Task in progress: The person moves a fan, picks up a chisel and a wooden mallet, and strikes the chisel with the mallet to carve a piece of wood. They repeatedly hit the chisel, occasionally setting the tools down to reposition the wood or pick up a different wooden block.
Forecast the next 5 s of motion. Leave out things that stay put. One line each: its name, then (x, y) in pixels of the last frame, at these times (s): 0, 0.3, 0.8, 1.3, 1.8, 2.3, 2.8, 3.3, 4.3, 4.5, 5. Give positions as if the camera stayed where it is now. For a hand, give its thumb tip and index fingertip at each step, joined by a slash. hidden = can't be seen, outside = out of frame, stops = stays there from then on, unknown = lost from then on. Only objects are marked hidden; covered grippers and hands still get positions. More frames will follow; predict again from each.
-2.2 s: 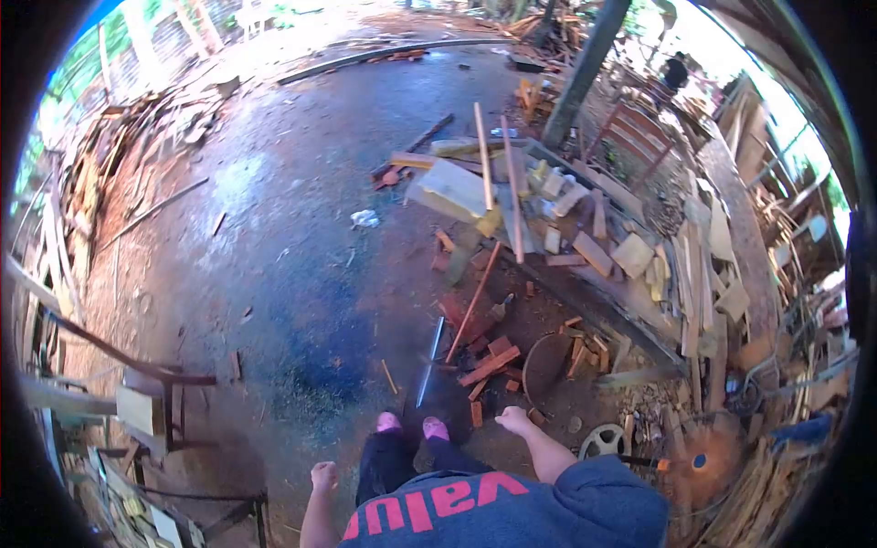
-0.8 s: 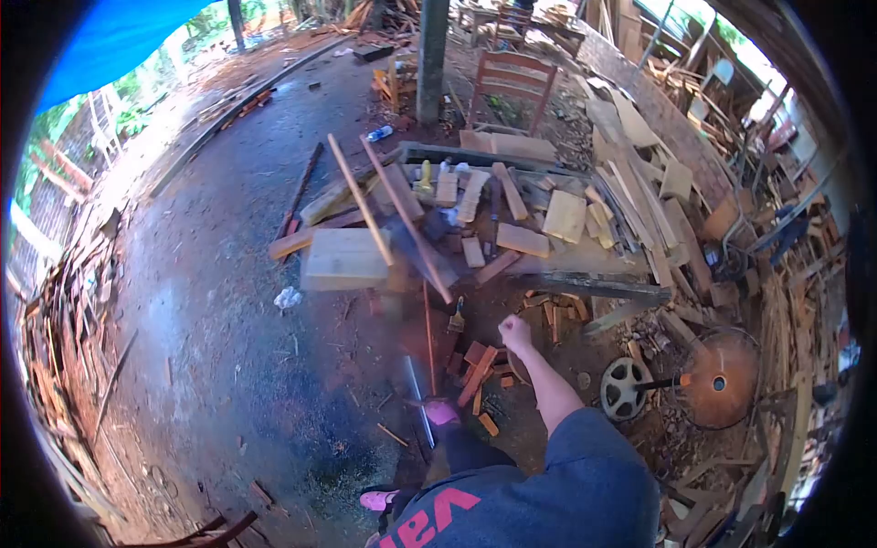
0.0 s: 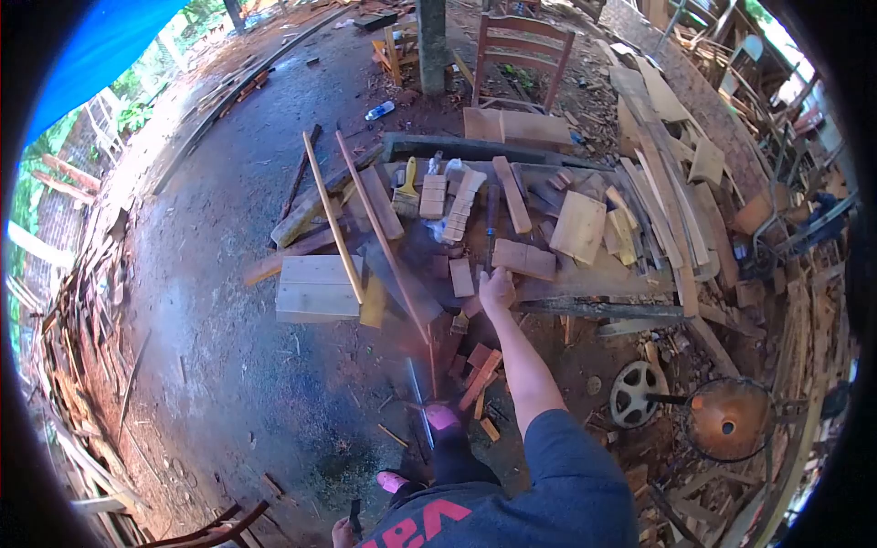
narrow chisel with wooden handle: (492, 223) (492, 216) (485, 221) (466, 208) (401, 357) (372, 530) outside outside outside stops
reddish wooden bar mallet: (290, 255) (290, 255) (290, 255) (290, 255) (287, 264) (249, 386) outside outside outside outside outside
left hand: (350, 512)/(353, 512) (352, 510)/(355, 510) (340, 496)/(344, 496) (262, 329)/(251, 315) (259, 291)/(258, 269) (227, 398)/(227, 374) outside outside outside outside outside
right hand: (481, 274)/(493, 275) (483, 268)/(497, 270) (483, 266)/(492, 270) (482, 260)/(478, 263) (399, 421)/(394, 419) (347, 533)/(344, 529) outside outside outside outside outside

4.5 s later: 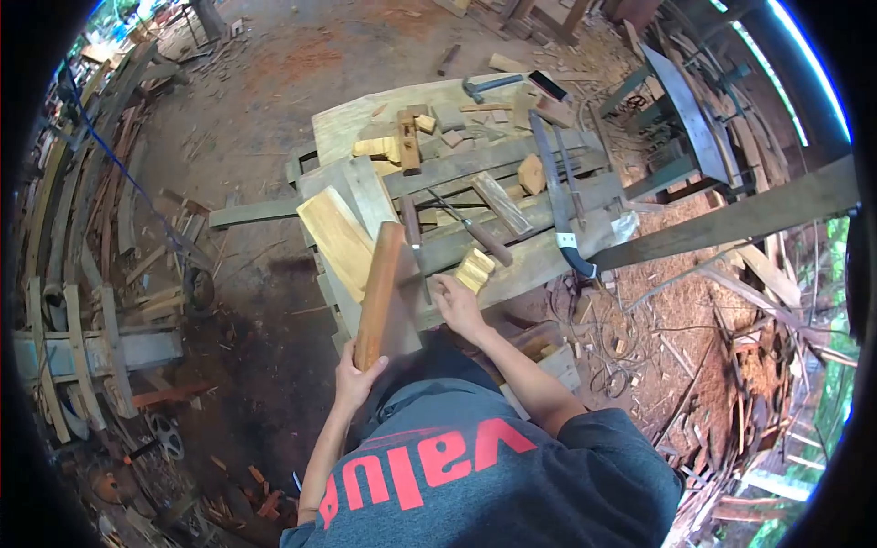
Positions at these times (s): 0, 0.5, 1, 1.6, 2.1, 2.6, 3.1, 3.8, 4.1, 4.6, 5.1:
narrow chisel with wooden handle: (415, 242) (415, 242) (415, 242) (415, 242) (415, 242) (415, 242) (415, 242) (422, 208) (444, 202) (537, 270) (539, 275)
reddish wooden bar mallet: (378, 296) (501, 316) (513, 209) (595, 156) (523, 195) (476, 229) (512, 193) (528, 192) (534, 191) (589, 237) (611, 270)
wide chisel with wooden handle: (470, 227) (470, 227) (470, 227) (470, 227) (470, 227) (446, 205) (473, 193) (506, 179) stops
grey rectangular wood block: (502, 204) (502, 204) (490, 183) (547, 169) (586, 161) stops
left hand: (383, 358)/(367, 340) (465, 331)/(457, 301) (491, 290)/(465, 254) (479, 288)/(458, 258) (479, 291)/(461, 262) (490, 284)/(479, 254) (462, 233)/(445, 208) (432, 209)/(416, 197) (458, 195)/(444, 187) (578, 264)/(575, 254) (575, 260)/(564, 253)
right hand: (436, 299)/(437, 280) (496, 330)/(495, 303) (500, 217)/(512, 199) (587, 169)/(600, 164) (530, 212)/(538, 196) (492, 244)/(495, 226) (516, 211)/(526, 194) (524, 210)/(536, 189) (528, 211)/(538, 193) (579, 243)/(582, 227) (603, 270)/(606, 248)

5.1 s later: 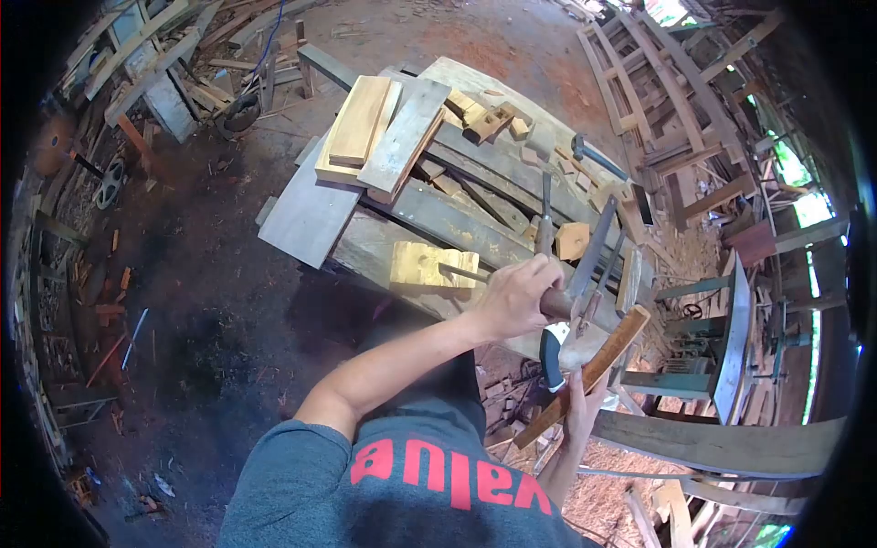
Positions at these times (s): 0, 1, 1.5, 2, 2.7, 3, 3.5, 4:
narrow chisel with wooden handle: (507, 285) (499, 272) (509, 286) (491, 274) (510, 297) (501, 287) (500, 280) (486, 260)
reddish wooden bar mallet: (585, 375) (622, 374) (594, 353) (571, 314) (583, 353) (635, 368) (643, 401) (551, 339)
left hand: (560, 313)/(556, 286) (546, 299)/(539, 279) (541, 319)/(543, 298) (543, 302)/(538, 280) (546, 335)/(550, 315) (535, 321)/(543, 303) (535, 308)/(536, 289) (529, 285)/(527, 269)
right hand: (575, 370)/(595, 356) (583, 374)/(607, 345) (574, 363)/(584, 342) (536, 343)/(560, 320) (565, 366)/(595, 337) (623, 378)/(643, 343) (608, 401)/(630, 352) (533, 352)/(561, 323)

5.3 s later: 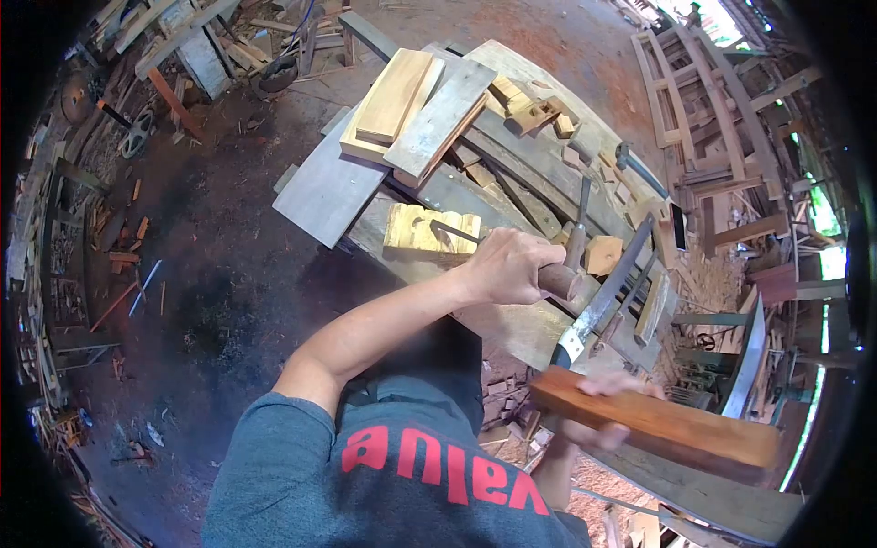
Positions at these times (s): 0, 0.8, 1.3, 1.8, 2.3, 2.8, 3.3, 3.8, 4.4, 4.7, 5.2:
narrow chisel with wooden handle: (503, 253) (488, 248) (483, 242) (486, 280) (500, 242) (502, 247) (489, 250) (475, 263) (479, 234) (476, 239) (472, 249)
reddish wooden bar mallet: (652, 421) (636, 369) (641, 371) (581, 342) (676, 438) (633, 388) (564, 328) (528, 332) (593, 330) (552, 320) (582, 328)
left hand: (544, 284)/(546, 265) (527, 283)/(535, 261) (528, 273)/(527, 253) (516, 324)/(529, 302) (543, 277)/(545, 255) (543, 278)/(543, 258) (528, 285)/(528, 269) (512, 301)/(515, 281) (531, 257)/(524, 235) (531, 268)/(526, 244) (520, 271)/(514, 255)
right hand: (593, 400)/(626, 363) (586, 401)/(613, 352) (579, 375)/(601, 332) (552, 364)/(569, 341) (630, 438)/(668, 379) (590, 400)/(616, 354) (530, 369)/(559, 338) (513, 352)/(527, 335) (550, 373)/(572, 338) (523, 356)/(549, 326) (549, 362)/(565, 333)

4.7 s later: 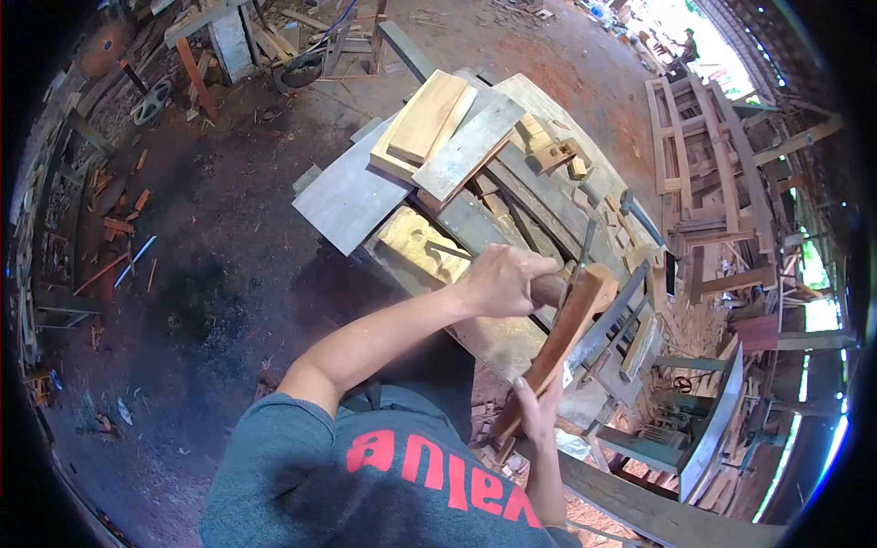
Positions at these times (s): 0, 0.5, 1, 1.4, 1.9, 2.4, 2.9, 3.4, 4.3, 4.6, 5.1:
narrow chisel with wooden handle: (497, 270) (499, 279) (437, 206) (415, 209) (402, 203) (396, 207) (389, 211) (377, 217) (434, 211) (412, 195) (411, 204)
reddish wooden bar mallet: (554, 351) (581, 361) (544, 283) (484, 186) (390, 48) (403, 201) (453, 200) (529, 257) (559, 274) (567, 96) (461, 156)
left hand: (544, 302)/(543, 280) (539, 304)/(537, 290) (480, 211)/(459, 213) (459, 207)/(439, 211) (437, 204)/(426, 200) (423, 207)/(416, 192) (431, 209)/(411, 208) (391, 203)/(376, 196) (465, 206)/(446, 205) (448, 195)/(437, 192) (453, 209)/(434, 167)
right hand: (525, 381)/(550, 356) (551, 388)/(563, 363) (527, 342)/(565, 304) (524, 265)/(560, 200) (470, 233)/(527, 157) (449, 274)/(485, 208) (470, 284)/(511, 226) (519, 309)/(544, 280) (549, 314)/(565, 292) (573, 262)/(598, 206) (502, 260)/(538, 201)

